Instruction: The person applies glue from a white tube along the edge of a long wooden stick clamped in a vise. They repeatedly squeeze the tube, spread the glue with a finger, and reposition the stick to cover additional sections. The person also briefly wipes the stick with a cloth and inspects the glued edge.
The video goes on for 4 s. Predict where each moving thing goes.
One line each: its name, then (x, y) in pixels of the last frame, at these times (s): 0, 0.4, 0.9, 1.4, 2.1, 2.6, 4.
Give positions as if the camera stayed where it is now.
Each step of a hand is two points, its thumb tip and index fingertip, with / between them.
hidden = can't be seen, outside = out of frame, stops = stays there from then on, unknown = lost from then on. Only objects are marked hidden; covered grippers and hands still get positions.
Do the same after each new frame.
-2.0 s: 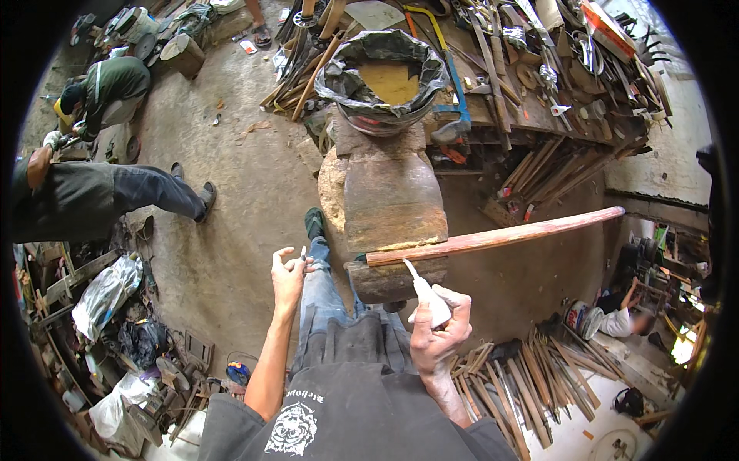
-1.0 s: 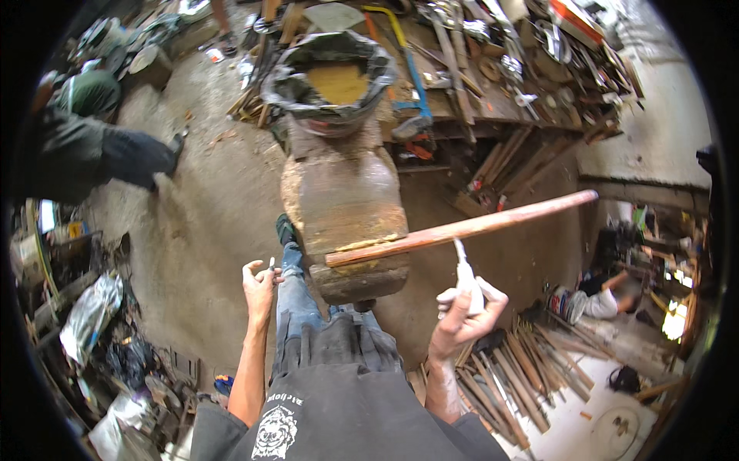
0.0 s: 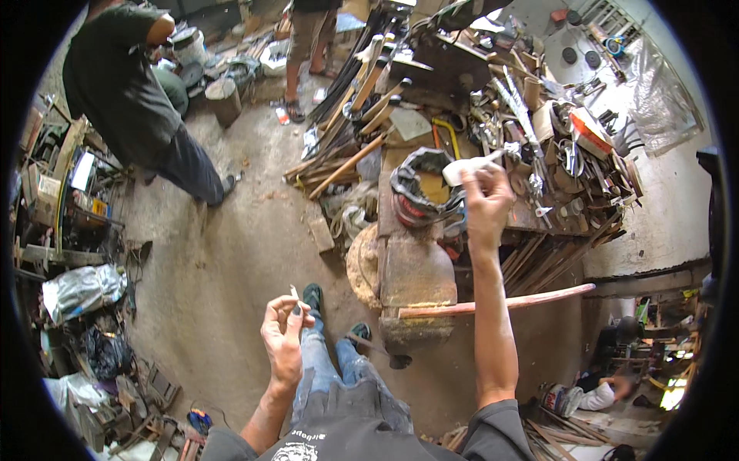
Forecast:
white glue bottle: (466, 169) (423, 179) (429, 181) stops
cigarette: (296, 295) (303, 300) (280, 297) (277, 300) stops
left hand: (297, 309)/(295, 300) (304, 309)/(303, 302) (280, 306)/(280, 300) (277, 308)/(276, 303) (280, 311)/(278, 304) (286, 308)/(284, 301) (280, 310)/(278, 304)
right hand: (462, 171)/(470, 166) (428, 194)/(427, 192) (440, 195)/(442, 192) (409, 322)/(405, 313) (484, 300)/(487, 297) (480, 313)/(483, 308) (442, 318)/(444, 313)

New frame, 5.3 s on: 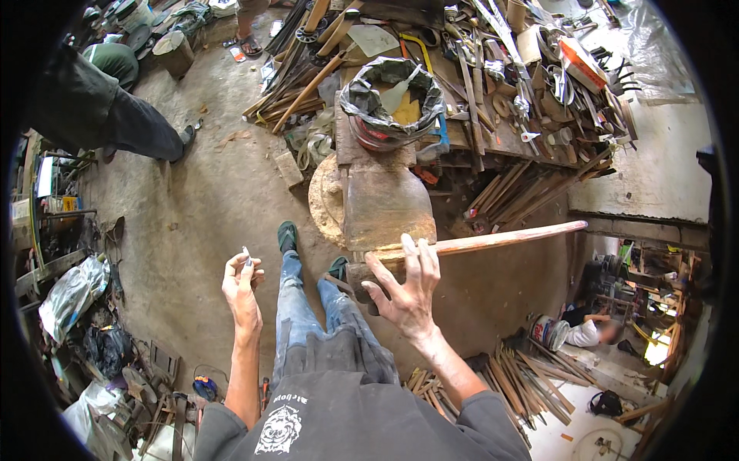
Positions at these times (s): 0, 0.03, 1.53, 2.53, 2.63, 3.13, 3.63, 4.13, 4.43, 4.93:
long reddish wooden stick: (480, 242) (480, 242) (480, 242) (480, 242) (480, 242) (511, 231) (510, 230) (512, 229) (504, 250) (495, 396)
metal vise handle: (339, 285) (339, 285) hidden hidden hidden (324, 298) (312, 294) (417, 296) hidden hidden
left hand: (247, 261)/(247, 256) (248, 262)/(248, 257) (259, 259)/(252, 256) outside (550, 460)/outside (435, 252)/(441, 233) (432, 243)/(434, 235) (437, 243)/(437, 237) (433, 276)/(441, 258) (410, 385)/(423, 368)
right hand: (369, 283)/(375, 257) (369, 284)/(372, 259) (370, 283)/(376, 259) (392, 289)/(395, 288) (374, 286)/(378, 284) (344, 280)/(328, 279) (330, 276)/(322, 274) (394, 301)/(381, 301) (537, 308)/(512, 265) (554, 430)/(559, 417)

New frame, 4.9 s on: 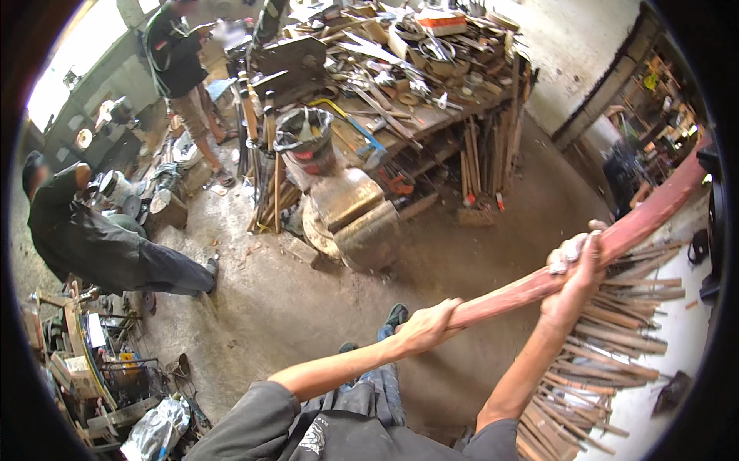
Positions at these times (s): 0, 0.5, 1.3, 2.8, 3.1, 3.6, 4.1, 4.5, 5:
white glue bottle: (306, 129) hidden hidden hidden (318, 112) (420, 110) (411, 112) hidden hidden
long reddish wooden stick: (543, 282) (479, 382) (401, 418) (502, 311) (524, 258) (543, 225) (559, 203) (550, 212) (577, 213)
small bucket lined with black plastic: (305, 139) (305, 139) hidden (298, 150) (338, 107) (429, 101) (419, 104) stops
left hand: (460, 328)/(459, 304) (424, 369)/(442, 381) (369, 372)/(377, 372) (282, 159)/(282, 159) (308, 131)/(308, 121) (421, 111)/(418, 106) (403, 116)/(391, 113) (478, 153)/(477, 171) (614, 145)/(605, 137)
right hand: (596, 236)/(593, 226) (476, 374)/(479, 365) (418, 459)/(435, 453) (506, 296)/(511, 294) (534, 244)/(537, 245) (553, 213)/(554, 216) (574, 185)/(575, 192) (646, 240)/(637, 240) (565, 281)/(560, 279)

